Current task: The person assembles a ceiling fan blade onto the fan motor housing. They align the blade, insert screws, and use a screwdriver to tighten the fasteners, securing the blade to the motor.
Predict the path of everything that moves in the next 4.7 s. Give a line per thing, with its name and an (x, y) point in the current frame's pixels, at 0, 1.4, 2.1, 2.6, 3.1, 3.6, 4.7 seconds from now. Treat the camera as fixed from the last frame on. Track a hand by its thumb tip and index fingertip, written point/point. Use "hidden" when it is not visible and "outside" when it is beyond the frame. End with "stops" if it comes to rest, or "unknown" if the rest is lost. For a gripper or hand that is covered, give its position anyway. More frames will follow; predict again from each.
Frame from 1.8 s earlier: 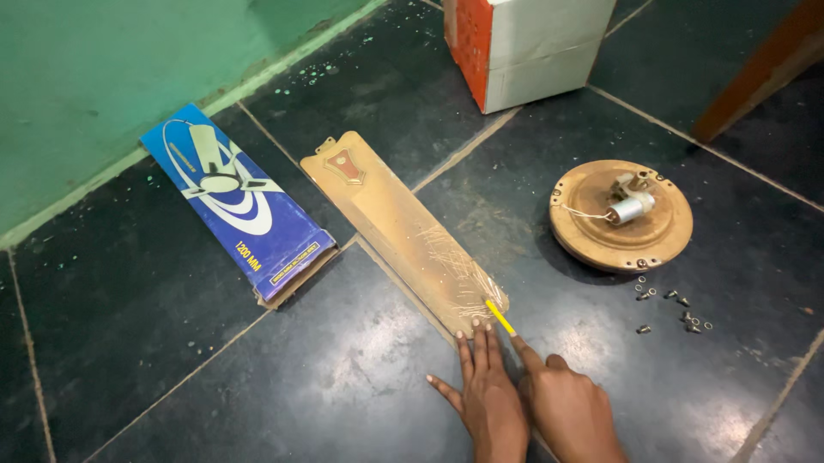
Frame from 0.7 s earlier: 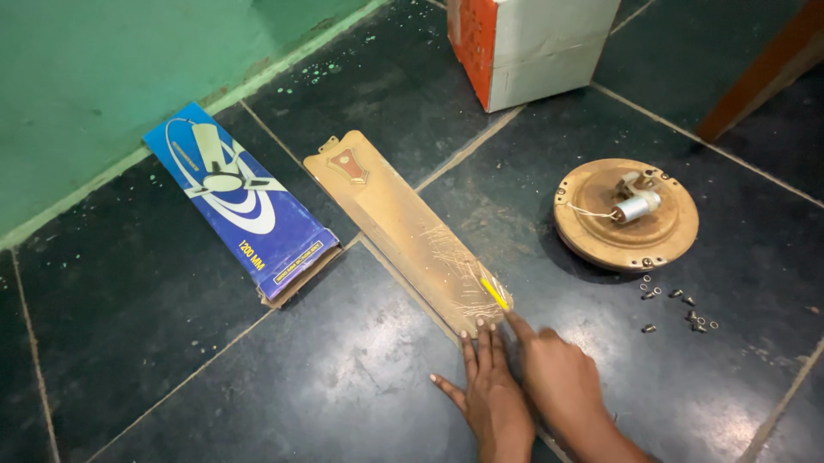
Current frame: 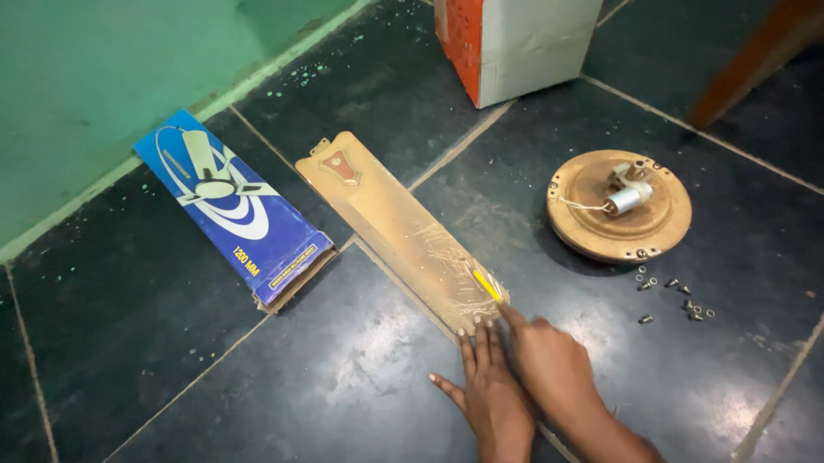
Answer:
tan ceiling fan blade: (400, 234) (413, 229) (432, 229) (440, 250) (432, 254) stops
yellow screwdriver: (492, 291) (556, 306) (557, 299) (557, 302) (568, 309) hidden (569, 315)
left hand: (509, 369)/(487, 326) (485, 328)/(450, 329) (468, 306)/(465, 320) (474, 341)/(465, 337) (456, 344)/(468, 330) (447, 352)/(451, 334) (460, 351)/(458, 338)
right hand: (523, 339)/(506, 303) (576, 355)/(574, 325) (575, 349)/(574, 319) (572, 352)/(568, 322) (534, 336)/(544, 303) (495, 293)/(501, 260) (425, 230)/(445, 202)

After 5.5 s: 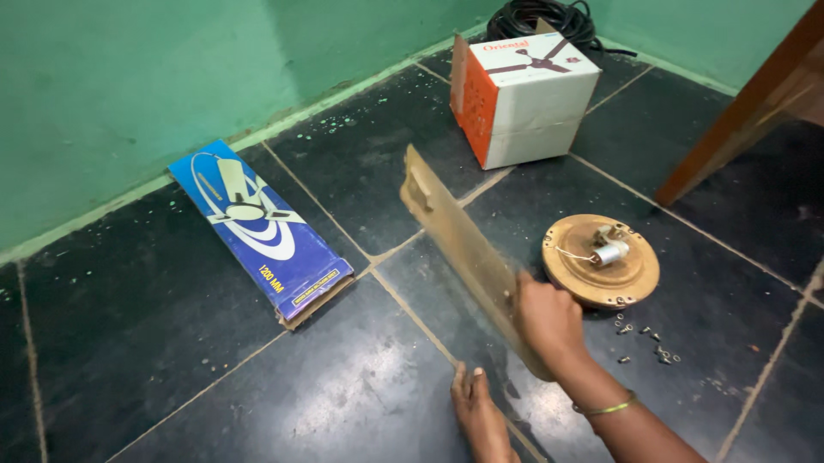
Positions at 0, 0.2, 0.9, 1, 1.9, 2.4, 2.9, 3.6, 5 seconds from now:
tan ceiling fan blade: (474, 264) (466, 268) (441, 309) (447, 309) (541, 248) (680, 295) outside outside (725, 281)
left hand: (477, 374)/(463, 363) (487, 365)/(484, 351) (483, 375)/(471, 356) (484, 371)/(471, 353) (489, 348)/(475, 327) (728, 363)/(653, 297) outside outside/(727, 190) (799, 279)/outside
right hand: (517, 292)/(522, 285) (510, 315)/(513, 302) (529, 384)/(530, 344) (554, 371)/(565, 349) (619, 286)/(615, 256) (759, 290)/(742, 251) outside outside (731, 220)/(703, 235)

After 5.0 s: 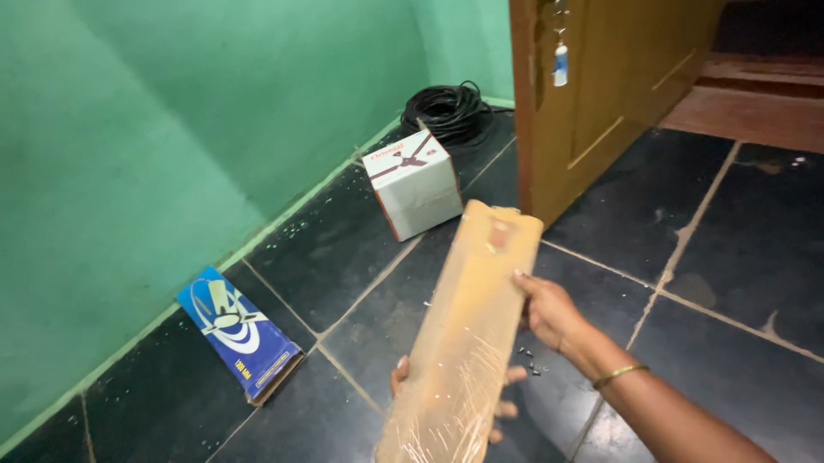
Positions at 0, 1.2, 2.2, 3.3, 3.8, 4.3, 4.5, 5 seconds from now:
tan ceiling fan blade: (465, 337) (334, 367) (349, 370) (359, 382) (361, 385) (355, 385) (351, 386) (348, 382)
left hand: (401, 354)/(495, 345) (371, 396)/(362, 379) (351, 411)/(357, 402) (358, 421)/(361, 414) (365, 427)/(366, 420) (377, 411)/(372, 404) stops
right hand: (517, 274)/(508, 288) (496, 284)/(493, 283) (468, 289)/(464, 284) (466, 288)/(460, 285) (451, 301)/(443, 292) (454, 320)/(443, 314) (459, 311)/(448, 301) (485, 293)/(474, 281)

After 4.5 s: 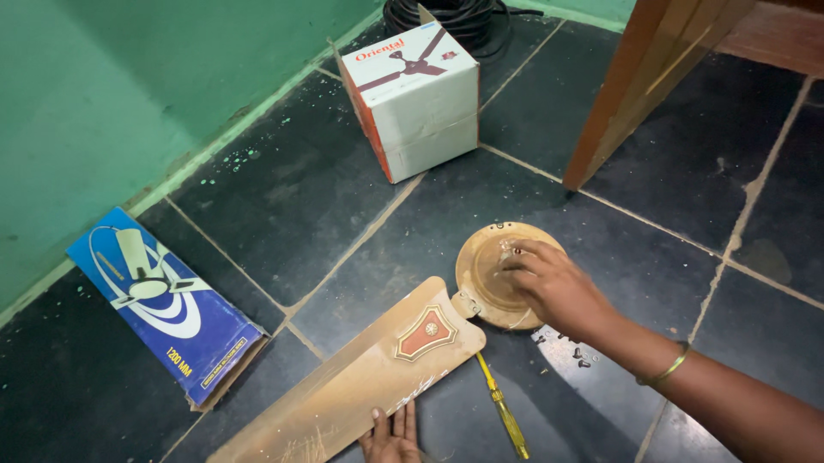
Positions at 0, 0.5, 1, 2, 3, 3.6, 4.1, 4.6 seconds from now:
small metal screw: hidden hidden (589, 286) (572, 280) (460, 296) hidden hidden hidden
left hand: (375, 411)/(364, 399) (378, 408)/(366, 394) (380, 407)/(366, 393) (377, 409)/(366, 393) (445, 404)/(424, 396) (441, 402)/(428, 365) (442, 404)/(428, 366) (446, 406)/(431, 363)
right hand: (522, 293)/(505, 278) (564, 270)/(549, 252) (594, 292)/(587, 285) (577, 289)/(575, 279) (469, 299)/(461, 294) (464, 301)/(458, 299) (465, 299)/(460, 298) (462, 294)/(457, 292)

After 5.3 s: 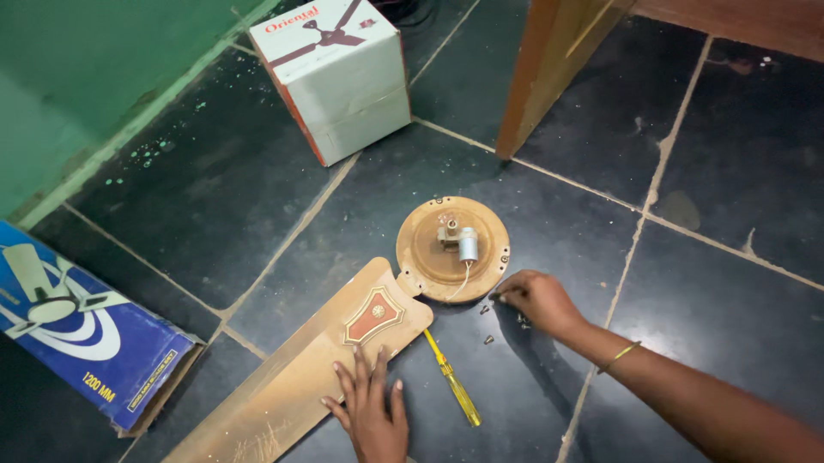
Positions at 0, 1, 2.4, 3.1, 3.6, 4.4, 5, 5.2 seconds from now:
tan ceiling fan blade: (306, 373) (295, 390) stops
small metal washer: (494, 296) (483, 312) (405, 373) (401, 375) stops
left hand: (398, 382)/(380, 349) (418, 383)/(414, 363) (402, 383)/(405, 378) (399, 387)/(391, 380) stops
right hand: (508, 297)/(502, 290) (489, 327)/(485, 314) (416, 372)/(409, 366) (413, 376)/(405, 373) (412, 375)/(405, 374) (408, 372)/(399, 372) (410, 356)/(396, 359) (405, 367)/(392, 367)

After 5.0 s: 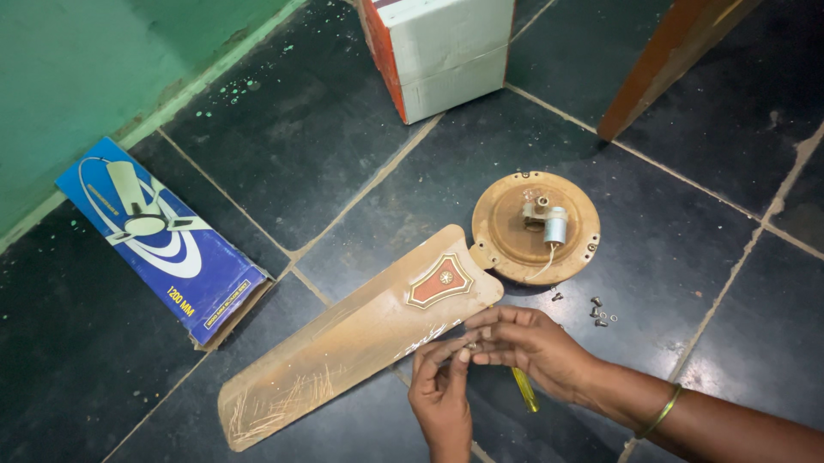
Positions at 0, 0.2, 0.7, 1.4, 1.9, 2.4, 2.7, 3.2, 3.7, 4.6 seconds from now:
tan ceiling fan blade: (362, 337) (362, 337) (362, 337) (357, 335) (357, 334) (351, 336) (344, 337) stops
small metal screw: (470, 346) (468, 343) (476, 326) hidden hidden hidden hidden hidden hidden hidden
left hand: (465, 354)/(462, 345) (463, 354)/(461, 345) (466, 350)/(456, 334) (404, 349)/(409, 340) (403, 348)/(398, 338) stops
right hand: (488, 329)/(470, 329) (483, 339)/(466, 336) (487, 323)/(477, 318) (483, 245)/(478, 241) (482, 245)/(475, 244) (480, 243)/(476, 242) (480, 242)/(478, 239) (482, 242)/(482, 239) (472, 241)/(474, 235) (486, 244)/(482, 240)

